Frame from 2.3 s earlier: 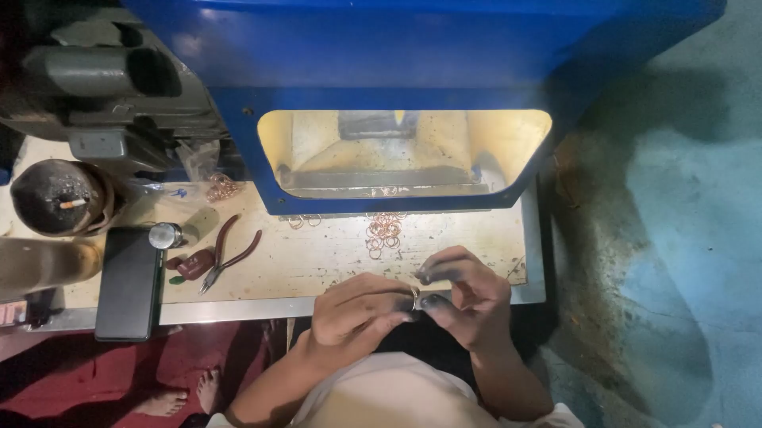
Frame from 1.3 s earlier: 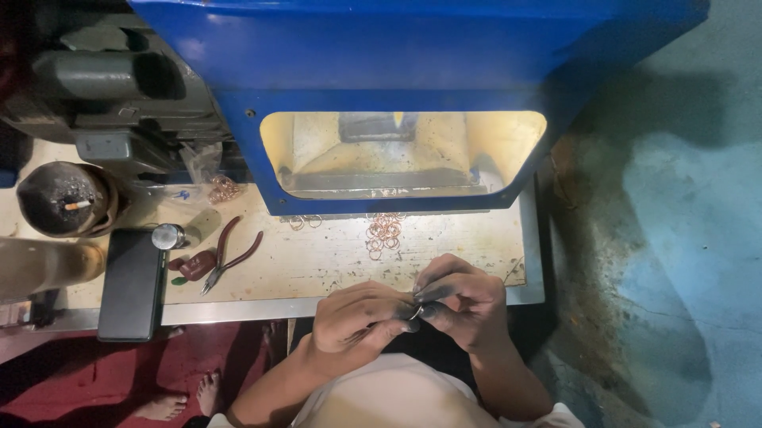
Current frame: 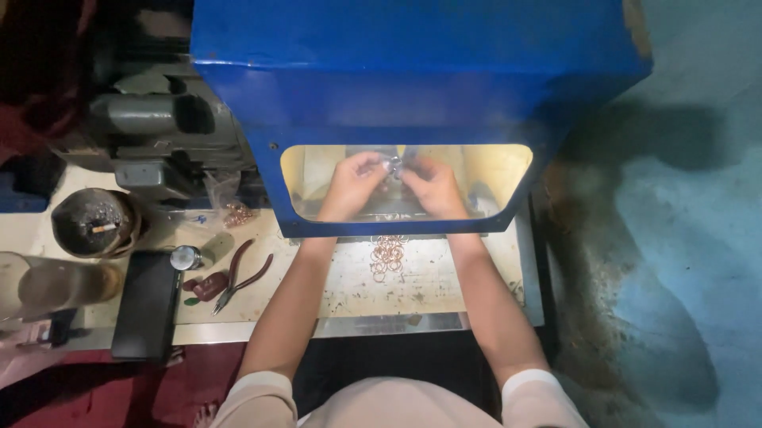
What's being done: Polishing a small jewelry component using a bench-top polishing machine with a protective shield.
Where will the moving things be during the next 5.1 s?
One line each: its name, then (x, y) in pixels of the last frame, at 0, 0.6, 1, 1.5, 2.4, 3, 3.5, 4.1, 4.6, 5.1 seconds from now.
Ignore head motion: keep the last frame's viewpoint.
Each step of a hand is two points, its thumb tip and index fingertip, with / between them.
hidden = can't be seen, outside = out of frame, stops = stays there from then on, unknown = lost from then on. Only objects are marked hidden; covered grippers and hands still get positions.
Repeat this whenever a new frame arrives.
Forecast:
left hand: (388, 167)/(384, 156) (398, 159)/(399, 152) (393, 156)/(398, 156) (392, 160)/(391, 153) (395, 159)/(398, 153) (395, 159)/(398, 154) (398, 161)/(401, 155) (401, 165)/(401, 159) (393, 166)/(397, 158) (397, 184)/(399, 178)
right hand: (391, 174)/(397, 168) (399, 163)/(401, 166) (394, 165)/(396, 164) (396, 165)/(397, 164) (403, 162)/(410, 159) (398, 162)/(402, 163) (401, 164)/(404, 166) (398, 163)/(402, 166) (398, 161)/(396, 165) (396, 174)/(396, 170)

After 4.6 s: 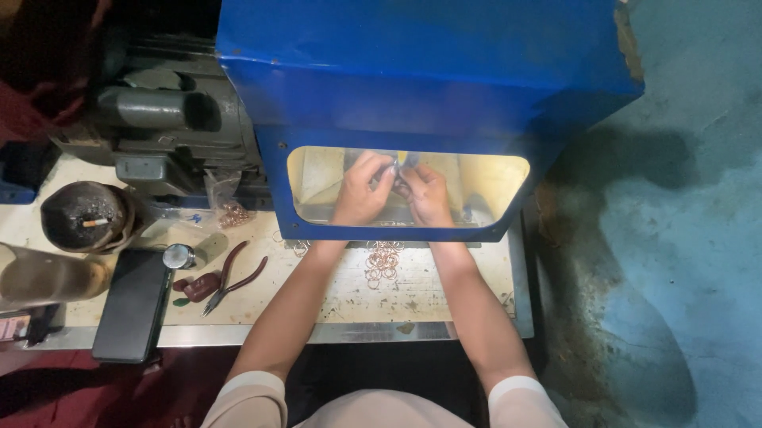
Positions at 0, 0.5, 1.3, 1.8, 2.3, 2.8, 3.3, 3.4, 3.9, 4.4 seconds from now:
left hand: (394, 170)/(398, 162) (398, 187)/(399, 181) (394, 168)/(396, 162) (355, 150)/(349, 137) (369, 148)/(350, 143) (372, 150)/(367, 144) (389, 163)/(394, 162) (394, 165)/(400, 163) (384, 159)/(379, 155) (386, 166)/(389, 158)
right hand: (397, 166)/(395, 170) (396, 178)/(396, 174) (398, 168)/(398, 171) (416, 165)/(420, 161) (379, 155)/(407, 142) (394, 179)/(424, 146) (393, 170)/(397, 168) (401, 166)/(403, 169) (390, 166)/(392, 166) (384, 172)/(390, 173)

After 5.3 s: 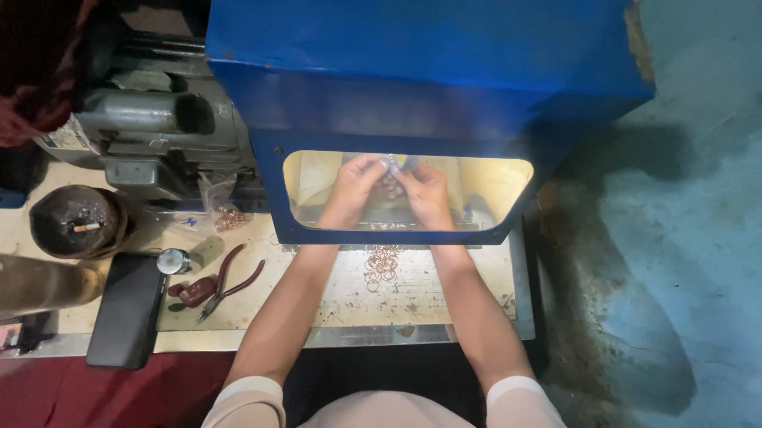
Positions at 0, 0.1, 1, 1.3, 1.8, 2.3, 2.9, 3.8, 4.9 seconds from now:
right hand: (384, 165)/(388, 174) (379, 175)/(385, 184) (403, 170)/(404, 166) (401, 170)/(404, 166) (393, 170)/(398, 168) (399, 177)/(404, 178) (394, 177)/(398, 174) stops

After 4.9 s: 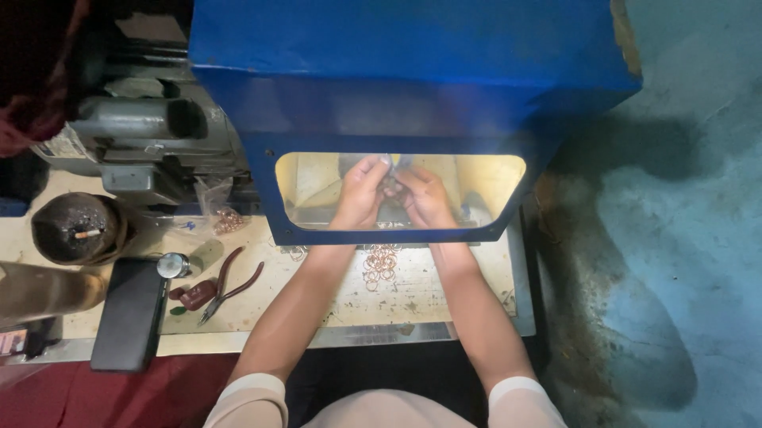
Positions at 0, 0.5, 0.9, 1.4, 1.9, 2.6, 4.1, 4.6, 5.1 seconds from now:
small copper ring: (392, 164) (387, 170) (395, 173) (394, 177) (395, 167) (395, 167) (393, 172) (395, 181) (403, 176)
left hand: (390, 160)/(391, 161) (380, 172)/(383, 163) (395, 176)/(392, 166) (383, 180)/(392, 172) (394, 166)/(390, 159) (393, 162)/(391, 157) (397, 170)/(398, 166) (389, 183)/(394, 174) (403, 180)/(404, 172)
right hand: (389, 171)/(395, 174) (388, 177)/(395, 174) (399, 175)/(399, 178) (396, 180)/(399, 179) (401, 171)/(402, 174) (396, 169)/(397, 173) (394, 175)/(395, 181) (395, 185)/(399, 185) (405, 176)/(408, 180)

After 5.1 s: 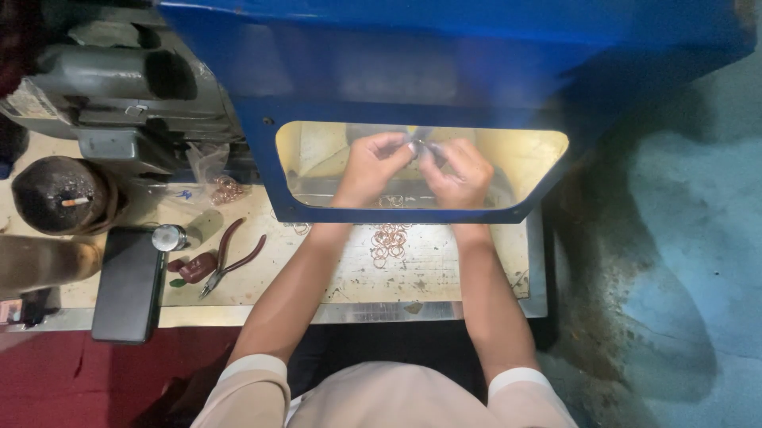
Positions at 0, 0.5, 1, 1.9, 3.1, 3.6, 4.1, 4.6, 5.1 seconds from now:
small copper ring: (419, 144) (419, 145) (409, 142) (403, 136) (410, 143) (409, 139) (405, 146) (400, 143) (402, 138)
left hand: (418, 148)/(419, 140) (415, 144)/(415, 136) (406, 145)/(408, 135) (399, 132)/(399, 128) (408, 144)/(406, 135) (406, 136)/(403, 130) (404, 143)/(406, 140) (401, 144)/(398, 133) (402, 137)/(403, 131)
right hand: (422, 145)/(424, 149) (420, 144)/(422, 149) (412, 146)/(410, 146) (407, 141)/(406, 148) (413, 149)/(417, 147) (415, 145)/(414, 155) (402, 153)/(407, 150) (401, 145)/(405, 145) (401, 141)/(405, 146)

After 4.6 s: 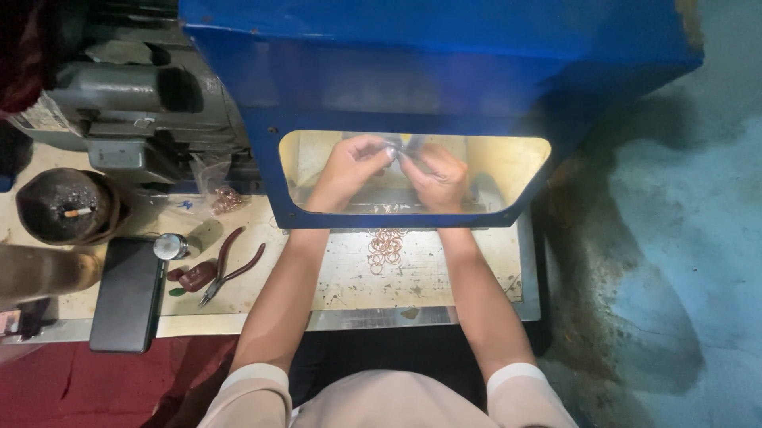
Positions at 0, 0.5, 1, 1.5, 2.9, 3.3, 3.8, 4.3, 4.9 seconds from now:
small copper ring: (396, 151) (397, 147) (406, 154) (402, 146) (405, 147) (361, 188) hidden hidden hidden
left hand: (397, 152)/(393, 142) (398, 146)/(399, 140) (404, 155)/(404, 145) (400, 142)/(401, 137) (402, 143)/(404, 140) (348, 126)/(346, 124) (337, 126)/(340, 131) (379, 150)/(387, 134) (396, 144)/(394, 132)
right hand: (397, 153)/(401, 153) (397, 149)/(400, 154) (404, 157)/(409, 157) (406, 147)/(403, 153) (409, 151)/(413, 160) (361, 187)/(363, 187) (373, 220)/(373, 219) (388, 178)/(390, 164) (397, 158)/(401, 151)

